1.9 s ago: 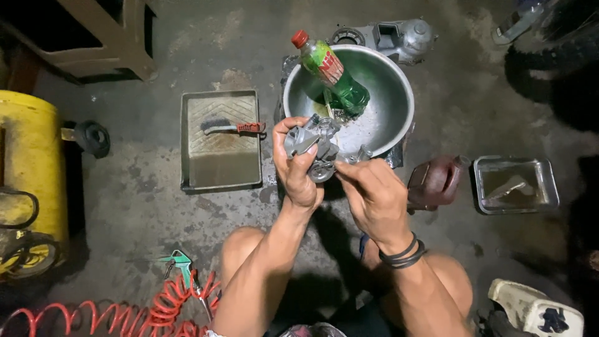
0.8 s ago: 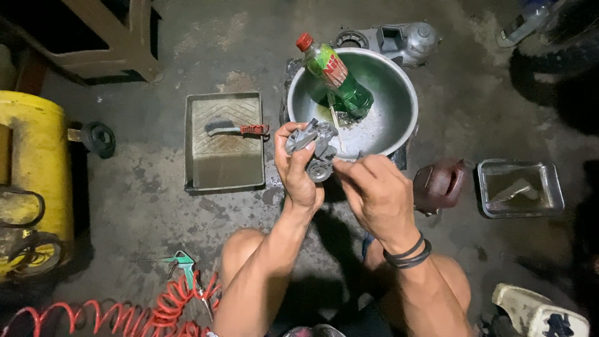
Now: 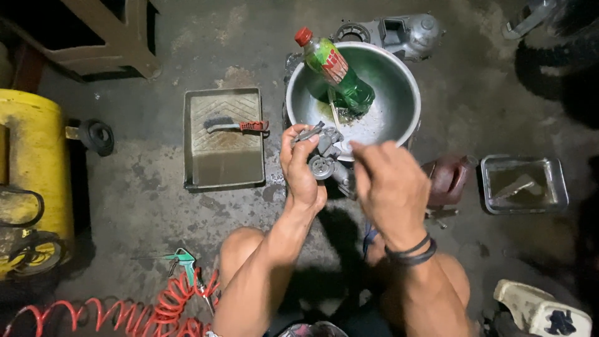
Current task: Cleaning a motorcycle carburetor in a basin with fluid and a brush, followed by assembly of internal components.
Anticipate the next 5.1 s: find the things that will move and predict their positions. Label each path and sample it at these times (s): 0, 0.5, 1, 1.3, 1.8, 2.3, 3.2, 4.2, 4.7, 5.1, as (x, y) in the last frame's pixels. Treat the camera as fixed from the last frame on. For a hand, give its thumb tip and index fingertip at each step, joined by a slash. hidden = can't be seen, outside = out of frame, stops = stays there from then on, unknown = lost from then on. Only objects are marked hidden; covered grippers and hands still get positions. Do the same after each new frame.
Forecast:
grey metal carburetor body: (324, 157) (326, 155) (338, 151) (339, 150) (343, 142) (331, 149) (355, 161) (314, 136) (323, 161) (321, 165)
thin metal wire tool with black end: (348, 144) (382, 122) (357, 130) (382, 131) (384, 135) (427, 143) (426, 139) (385, 151) (376, 174) (365, 173)
left hand: (313, 136)/(305, 128) (296, 115)/(314, 121) (308, 108)/(334, 118) (311, 116)/(313, 120) (315, 107)/(328, 109) (327, 116)/(348, 111) (349, 135)/(365, 127) (325, 124)/(330, 116) (345, 152)/(342, 142) (330, 161)/(338, 147)
right hand: (356, 161)/(355, 153) (394, 141)/(385, 125) (374, 144)/(363, 133) (394, 148)/(385, 135) (391, 144)/(381, 134) (394, 146)/(391, 132) (396, 139)/(395, 126) (407, 154)/(383, 142) (386, 181)/(378, 172) (374, 181)/(371, 170)

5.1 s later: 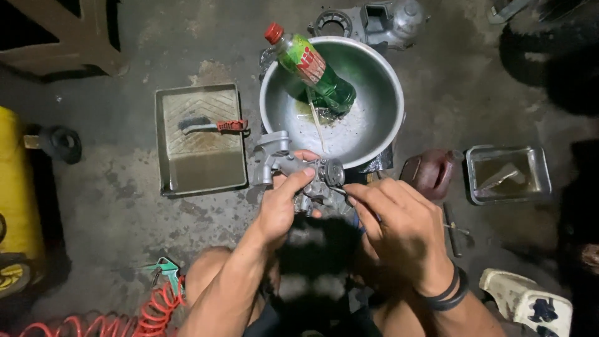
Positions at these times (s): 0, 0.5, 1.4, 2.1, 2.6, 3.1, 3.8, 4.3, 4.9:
grey metal carburetor body: (299, 176) (294, 180) (292, 186) (292, 191) stops
thin metal wire tool with black end: (344, 191) (343, 193) (341, 198) (339, 206) stops
left hand: (308, 172)/(317, 155) (310, 183)/(310, 163) (307, 189)/(304, 167) (311, 194)/(308, 173) (306, 195)/(303, 172) (308, 194)/(304, 170) stops
right hand: (355, 199)/(350, 189) (350, 201)/(347, 191) (350, 205)/(348, 197) (356, 217)/(347, 207) (353, 210)/(346, 200) (353, 211)/(347, 201) (355, 216)/(351, 205) (357, 216)/(348, 205) (355, 209)/(352, 205)

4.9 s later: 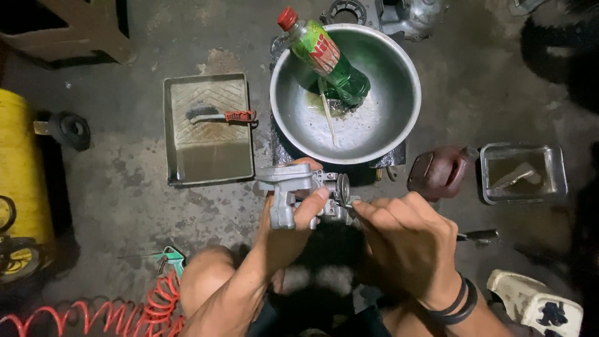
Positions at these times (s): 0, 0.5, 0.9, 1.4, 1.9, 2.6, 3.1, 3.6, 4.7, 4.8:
right hand: (366, 212)/(364, 208) (369, 222)/(356, 213) (369, 218)/(357, 207) (367, 221)/(357, 206) (369, 222)/(360, 210) (366, 221)/(358, 207) (367, 220)/(360, 203) (369, 221)/(361, 204) (365, 218)/(356, 204) (363, 211)/(356, 199)

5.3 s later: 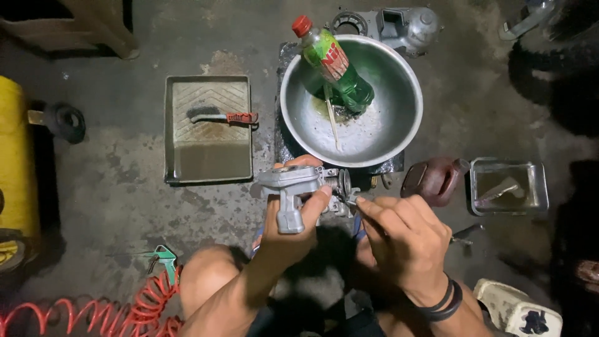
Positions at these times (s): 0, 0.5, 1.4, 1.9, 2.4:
grey metal carburetor body: (304, 192) (309, 199) (309, 202) stops
thin metal wire tool with black end: (355, 203) (355, 213) stops
left hand: (323, 194)/(318, 166) (331, 205)/(329, 174) stops
right hand: (371, 222)/(362, 201) (365, 223)/(361, 210) (369, 227)/(362, 206) (371, 231)/(364, 210) (369, 232)/(362, 216)

